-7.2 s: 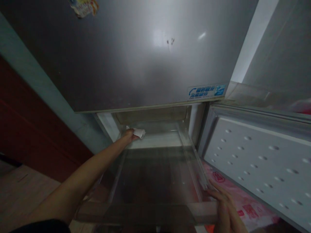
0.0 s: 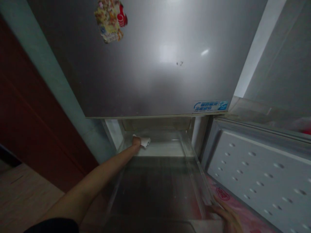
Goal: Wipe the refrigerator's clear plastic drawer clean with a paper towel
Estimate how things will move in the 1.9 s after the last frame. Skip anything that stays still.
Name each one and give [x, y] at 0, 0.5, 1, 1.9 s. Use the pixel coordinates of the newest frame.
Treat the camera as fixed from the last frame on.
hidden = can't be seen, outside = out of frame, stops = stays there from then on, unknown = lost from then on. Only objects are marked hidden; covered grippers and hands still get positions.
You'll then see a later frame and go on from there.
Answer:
white paper towel: hidden [154, 142] [148, 151] [128, 160]

